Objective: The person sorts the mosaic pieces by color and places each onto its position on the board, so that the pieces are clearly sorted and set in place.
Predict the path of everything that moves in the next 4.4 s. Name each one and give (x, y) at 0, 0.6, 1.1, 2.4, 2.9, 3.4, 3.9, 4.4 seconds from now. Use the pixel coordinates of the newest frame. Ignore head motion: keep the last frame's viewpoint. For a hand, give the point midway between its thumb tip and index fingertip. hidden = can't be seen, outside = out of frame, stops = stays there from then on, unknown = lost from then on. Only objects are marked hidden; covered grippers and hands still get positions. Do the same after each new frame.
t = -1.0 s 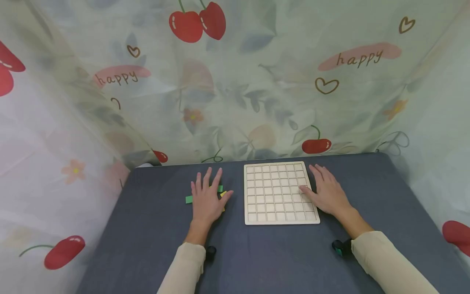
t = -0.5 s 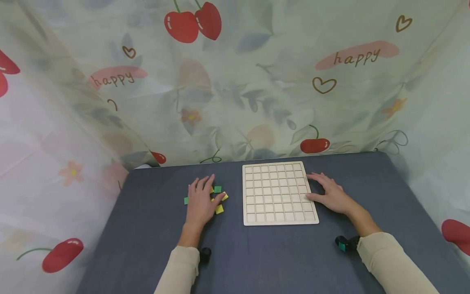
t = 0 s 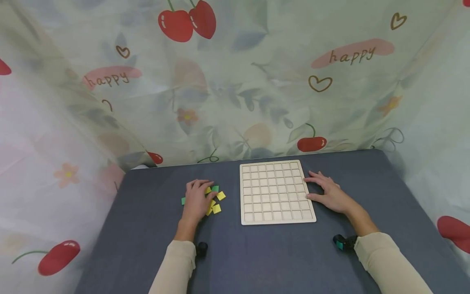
green square tile: (215, 189) (215, 189) (216, 188) (250, 168) (268, 167) (283, 165) (294, 165) (294, 166)
left hand: (216, 185) (217, 185) (217, 187) (248, 166) (266, 164) (281, 161) (291, 161) (291, 162)

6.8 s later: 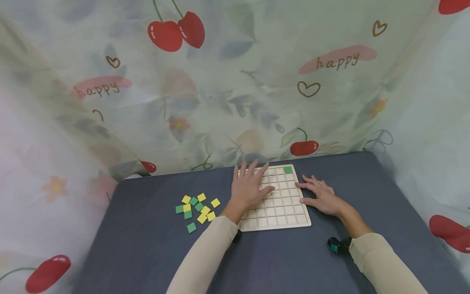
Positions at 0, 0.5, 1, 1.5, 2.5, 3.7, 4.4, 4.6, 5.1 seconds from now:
green square tile: (194, 201) (194, 201) (194, 201) (194, 201) (194, 201) (209, 181) (235, 174) (243, 172) (260, 171)

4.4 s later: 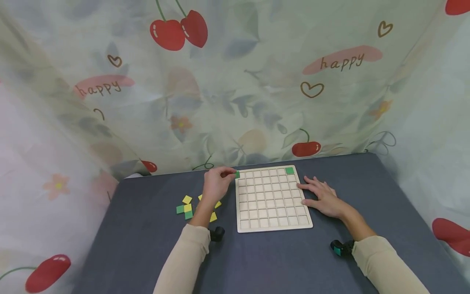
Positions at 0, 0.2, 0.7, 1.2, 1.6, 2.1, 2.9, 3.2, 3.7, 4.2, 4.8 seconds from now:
green square tile: (236, 175) (245, 172) (262, 171) (275, 169) (280, 170) stops
left hand: (236, 171) (244, 169) (261, 168) (274, 166) (278, 166) (280, 168) stops

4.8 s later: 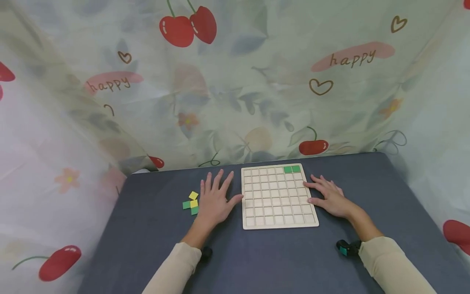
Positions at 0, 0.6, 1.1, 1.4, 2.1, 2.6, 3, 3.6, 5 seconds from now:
green square tile: (207, 203) (207, 203) (207, 203) (207, 203) (208, 203) (210, 200) (213, 187) (229, 180) (275, 166)

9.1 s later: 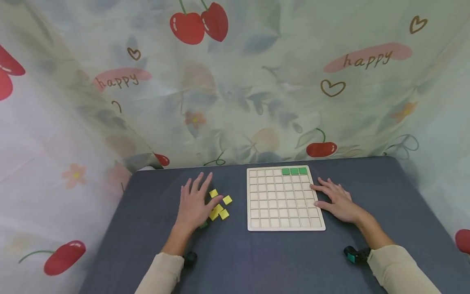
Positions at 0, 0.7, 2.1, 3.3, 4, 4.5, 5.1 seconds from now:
green square tile: (191, 205) (191, 205) (187, 191) (249, 170) (270, 168) (276, 170) (279, 172)
left hand: (218, 184) (196, 194) (189, 188) (247, 167) (269, 165) (275, 166) (277, 169)

